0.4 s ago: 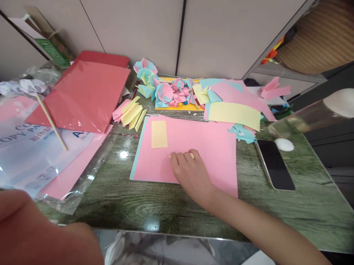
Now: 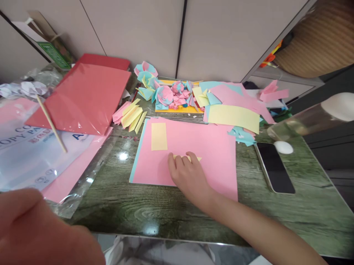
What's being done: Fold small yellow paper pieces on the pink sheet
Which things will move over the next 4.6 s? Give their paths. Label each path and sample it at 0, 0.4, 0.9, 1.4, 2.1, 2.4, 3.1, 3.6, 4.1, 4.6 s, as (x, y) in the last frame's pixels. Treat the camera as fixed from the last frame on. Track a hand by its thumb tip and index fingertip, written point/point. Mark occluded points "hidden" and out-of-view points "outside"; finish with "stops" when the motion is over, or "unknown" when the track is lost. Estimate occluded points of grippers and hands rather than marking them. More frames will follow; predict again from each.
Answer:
folded yellow paper piece: (188, 158) (190, 157) (184, 154) (184, 158) (206, 141) (189, 148) (184, 144) stops
right hand: (179, 166)/(171, 155) (181, 161)/(173, 151) (190, 150)/(182, 137) (191, 159)/(188, 155) (205, 143)/(201, 135) (197, 152)/(194, 138) (225, 149)/(225, 136) (208, 126)/(204, 119) (203, 122)/(200, 121) (204, 126)/(200, 124)

